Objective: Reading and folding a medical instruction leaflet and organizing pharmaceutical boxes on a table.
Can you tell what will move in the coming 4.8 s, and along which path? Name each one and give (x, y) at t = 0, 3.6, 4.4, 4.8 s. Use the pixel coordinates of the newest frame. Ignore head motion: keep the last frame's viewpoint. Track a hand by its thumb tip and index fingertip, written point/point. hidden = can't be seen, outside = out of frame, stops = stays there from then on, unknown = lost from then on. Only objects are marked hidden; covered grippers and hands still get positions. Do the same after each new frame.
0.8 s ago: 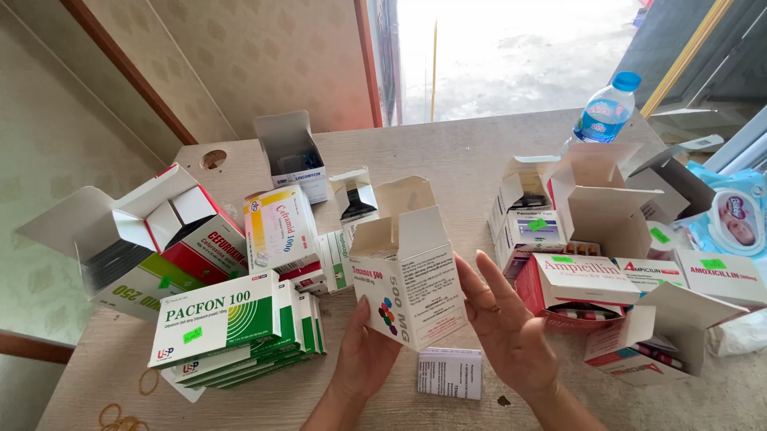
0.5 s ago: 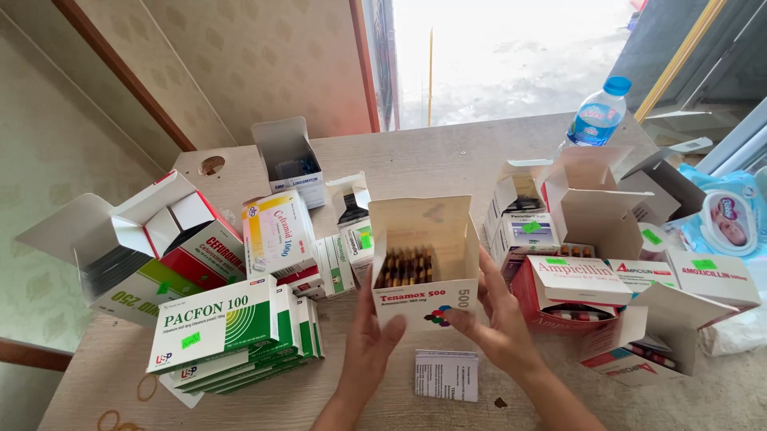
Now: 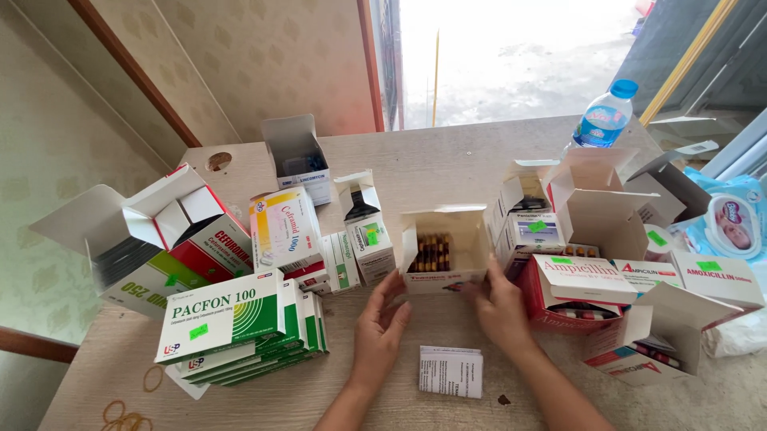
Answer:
white Tenamox 500 medicine box: (443, 253) (416, 262) stops
printed paper instruction leaflet: (451, 371) (426, 333) (377, 335) (373, 345)
left hand: (408, 306)/(397, 272) (405, 350)/(398, 329) (351, 363)/(354, 305) (358, 388)/(364, 340)
right hand: (466, 285)/(482, 248) (444, 371)/(466, 339) (404, 350)/(420, 323) (430, 348)/(422, 349)

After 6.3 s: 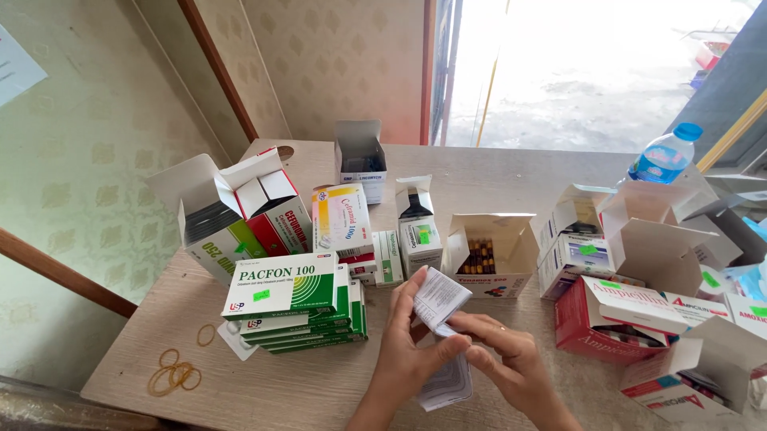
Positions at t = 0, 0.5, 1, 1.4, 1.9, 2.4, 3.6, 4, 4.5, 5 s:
printed paper instruction leaflet: (442, 335) (442, 341) (434, 345) (434, 353) (442, 330) (471, 338) (480, 322) (493, 358) (481, 334) (495, 327)
left hand: (459, 336)/(421, 270) (456, 352)/(419, 269) (389, 327)/(419, 277) (405, 333)/(418, 280) (388, 348)/(425, 314) (388, 366)/(407, 366) (372, 266)/(371, 259) (455, 285)/(455, 281) (473, 319)/(444, 257) (491, 360)/(479, 277)
right hand: (469, 352)/(460, 315) (475, 347)/(458, 327) (506, 318)/(486, 297) (484, 333)/(469, 301) (526, 334)/(494, 301) (534, 300)/(508, 290) (573, 385)/(579, 367) (510, 334)/(487, 263) (511, 332)/(498, 275) (510, 328)/(498, 303)

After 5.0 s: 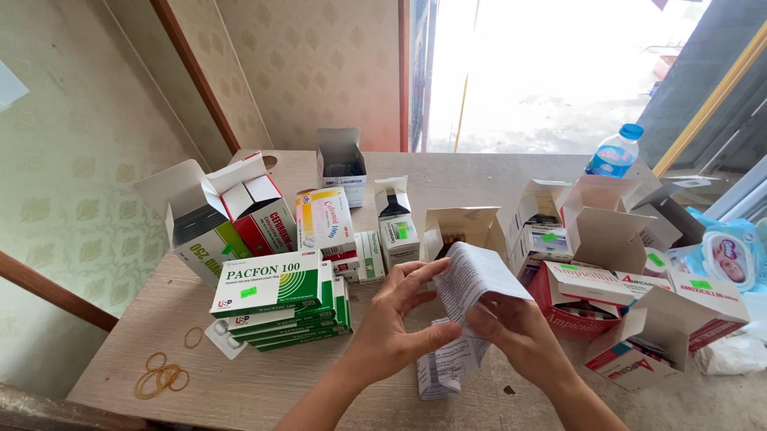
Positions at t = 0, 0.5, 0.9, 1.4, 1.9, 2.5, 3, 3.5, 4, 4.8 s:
printed paper instruction leaflet: (465, 309) (460, 314) (458, 317) (458, 284) (457, 293) (501, 249) (527, 238) (433, 303) (489, 235) (478, 234)
left hand: (458, 332)/(448, 262) (454, 324)/(454, 264) (443, 304)/(458, 270) (422, 285)/(437, 258) (379, 237)/(403, 255) (445, 299)/(405, 241) (418, 292)/(424, 266) (356, 311)/(373, 301) (333, 300)/(351, 240) (276, 237)/(300, 230)
right hand: (479, 312)/(470, 292) (466, 319)/(461, 302) (468, 320)/(462, 305) (474, 296)/(486, 297) (512, 256)/(493, 246) (519, 216)/(496, 216) (594, 205)/(565, 208) (564, 211)/(537, 211) (614, 196)/(583, 171) (626, 215)/(597, 183)

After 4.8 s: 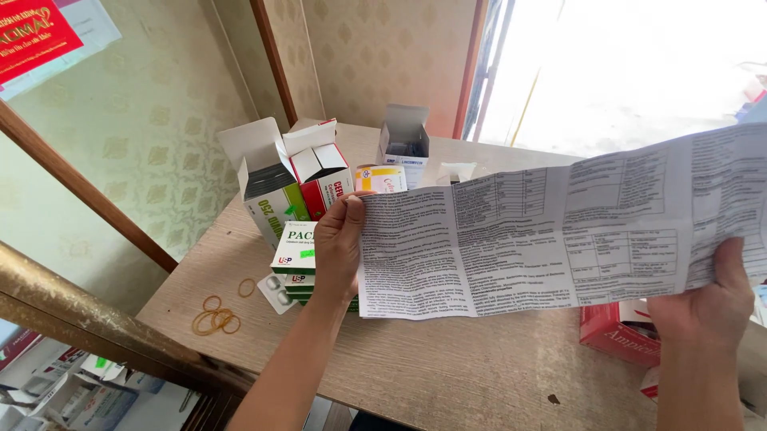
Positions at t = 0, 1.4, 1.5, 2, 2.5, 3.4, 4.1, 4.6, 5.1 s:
printed paper instruction leaflet: (563, 233) (612, 246) (606, 246) (618, 247) (660, 238) (548, 260) (493, 212) (437, 235) (432, 221)
left hand: (353, 203)/(375, 200) (549, 336)/(545, 280) (556, 346)/(553, 291) (547, 338)/(561, 293) (536, 283)/(548, 278) (501, 261)/(507, 261) (419, 155)/(424, 161) (364, 160)/(362, 159) (351, 162)/(349, 162)
right hand: (740, 241)/(710, 200) (748, 256)/(712, 224) (753, 262)/(716, 231) (763, 266)/(723, 232) outside/(747, 229) (569, 293)/(579, 235) (591, 225)/(587, 204) (544, 290)/(532, 277) (533, 295)/(523, 276)

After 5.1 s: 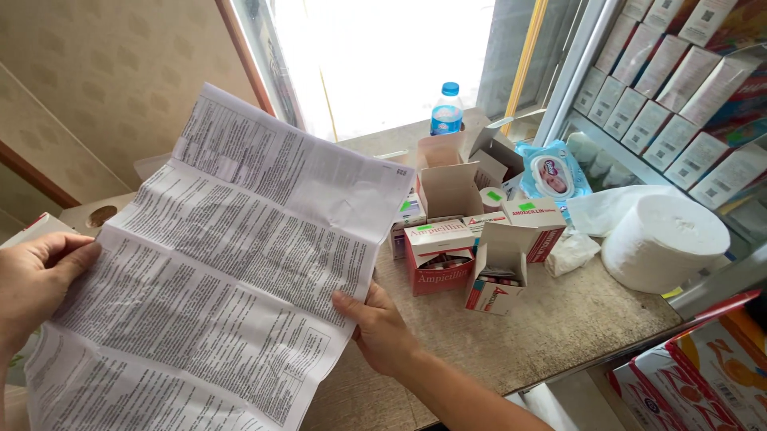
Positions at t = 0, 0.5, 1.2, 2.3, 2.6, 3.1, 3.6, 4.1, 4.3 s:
printed paper instruction leaflet: (222, 269) (230, 274) (220, 285) (285, 295) (285, 291) (282, 292) (308, 259) (333, 262) (334, 258)
left hand: (96, 249)/(100, 247) (108, 248)/(107, 246) (88, 240)/(83, 247) (150, 225)/(152, 224) (155, 224)/(158, 222) (172, 229)/(170, 225) (280, 326)/(289, 303) (304, 357)/(305, 292) (302, 366)/(303, 288)
right hand: (337, 295)/(329, 280) (338, 302)/(331, 289) (321, 322)/(308, 311) (365, 344)/(368, 315) (366, 347)/(367, 315) (366, 341)/(368, 310) (321, 309)/(318, 262) (334, 318)/(337, 275) (342, 315)/(338, 276)

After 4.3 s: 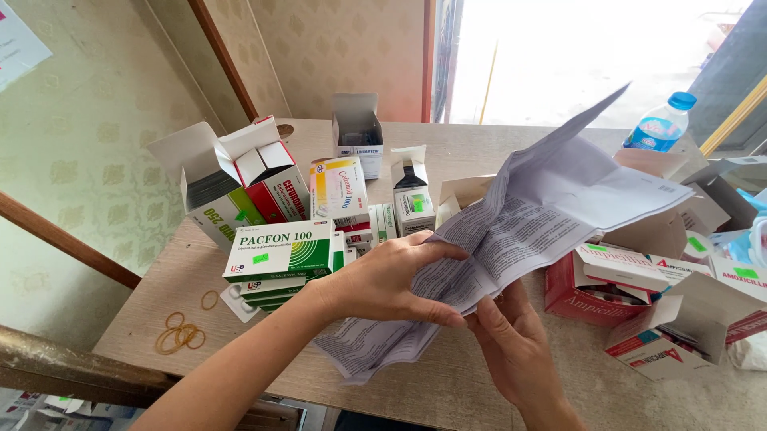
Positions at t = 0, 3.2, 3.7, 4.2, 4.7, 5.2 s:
printed paper instruction leaflet: (503, 239) (497, 335) (488, 332) (487, 330) (482, 333) (478, 331)
right hand: (491, 298)/(489, 258) (461, 222)/(466, 227) (469, 217)/(473, 218) (475, 212)/(472, 212) (478, 217)/(475, 212) unknown

